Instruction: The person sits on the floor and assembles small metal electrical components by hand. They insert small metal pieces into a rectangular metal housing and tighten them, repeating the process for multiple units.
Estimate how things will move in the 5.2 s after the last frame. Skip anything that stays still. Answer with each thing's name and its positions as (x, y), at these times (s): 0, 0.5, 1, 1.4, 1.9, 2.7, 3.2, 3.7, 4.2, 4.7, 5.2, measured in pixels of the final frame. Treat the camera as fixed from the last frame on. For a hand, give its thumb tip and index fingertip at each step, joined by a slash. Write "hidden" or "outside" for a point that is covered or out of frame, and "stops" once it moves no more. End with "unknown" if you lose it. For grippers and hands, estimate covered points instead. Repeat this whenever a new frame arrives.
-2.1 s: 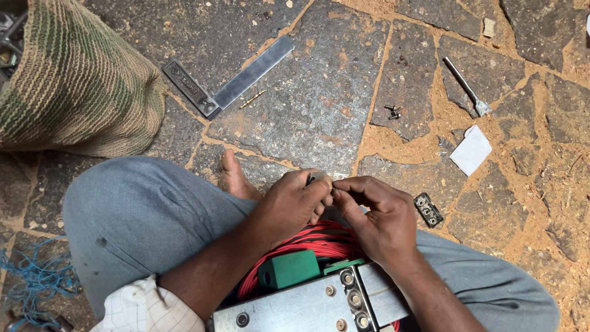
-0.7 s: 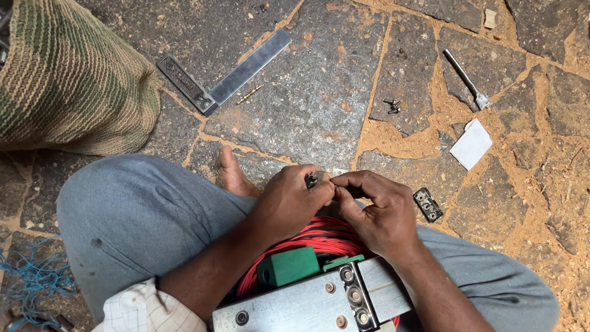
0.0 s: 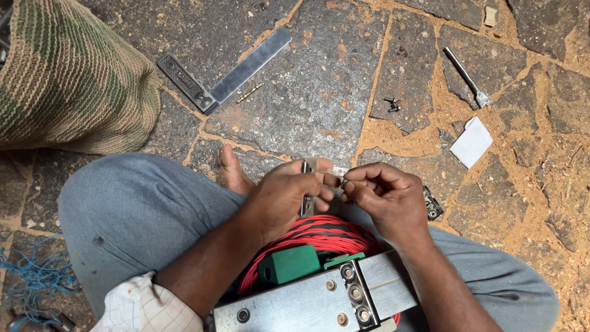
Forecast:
slotted rectangular metal blade holder: (306, 189) (317, 182) (325, 186) (332, 185) (328, 181) (330, 170) (334, 168) (338, 166) stops
left hand: (322, 181)/(332, 169) (320, 184)/(330, 165) (323, 187)/(329, 174) (327, 187)/(334, 171) (324, 187)/(332, 168) (334, 182)/(334, 156) (352, 165)/(351, 149) (364, 163)/(362, 155) (346, 179)/(345, 154) (344, 179)/(344, 155) (342, 179)/(345, 159)
right hand: (351, 186)/(349, 177) (337, 187)/(334, 177) (342, 181)/(341, 174) (345, 180)/(347, 172) (338, 180)/(339, 173) (335, 182)/(340, 173) (325, 161)/(320, 143) (343, 158)/(337, 149) (346, 177)/(350, 170) stops

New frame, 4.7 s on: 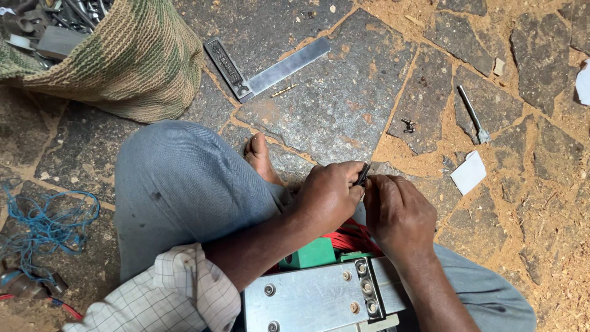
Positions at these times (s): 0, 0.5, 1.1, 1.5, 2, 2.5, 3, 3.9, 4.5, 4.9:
slotted rectangular metal blade holder: (363, 175) (364, 173) (363, 175) (365, 176) (367, 177) (364, 177) (360, 166) (348, 157) (356, 154) (357, 151)
left hand: (364, 189)/(367, 166) (364, 189)/(369, 171) (363, 188)/(364, 171) (362, 188)/(365, 175) (364, 185)/(366, 170) (362, 191)/(365, 169) (353, 174)/(361, 154) (347, 158)/(349, 143) (351, 164)/(354, 146) (354, 165)/(355, 147)
right hand: (369, 183)/(376, 179) (369, 184)/(374, 178) (368, 184)/(375, 179) (370, 180)/(377, 185) (385, 173)/(371, 191) (368, 189)/(376, 181) (372, 160)/(361, 175) (372, 158)/(374, 154) (367, 166)/(371, 158) (375, 175)/(370, 162)

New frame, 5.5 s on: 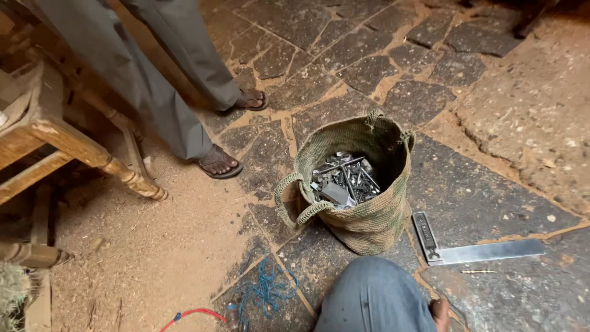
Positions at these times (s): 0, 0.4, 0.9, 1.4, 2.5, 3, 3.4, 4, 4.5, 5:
left hand: (489, 294)/(498, 281) outside outside outside outside outside outside outside outside outside
right hand: (410, 286)/(416, 282) outside outside outside outside outside outside outside outside outside

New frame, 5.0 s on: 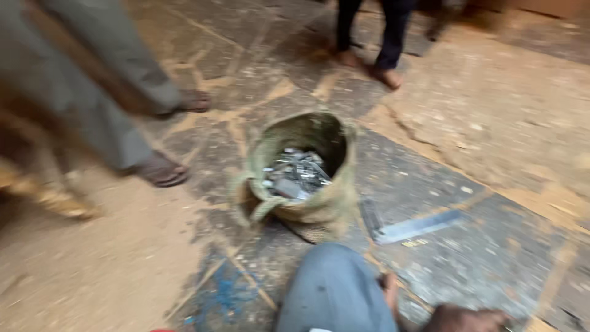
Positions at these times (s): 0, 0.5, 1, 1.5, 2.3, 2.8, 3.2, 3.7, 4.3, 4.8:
slotted rectangular metal blade holder: (496, 329) (491, 330) outside outside outside outside outside outside outside outside
left hand: outside/(519, 327) outside/(506, 326) outside outside outside outside outside outside outside outside
right hand: (497, 320)/(497, 313) outside outside outside outside outside outside outside outside outside

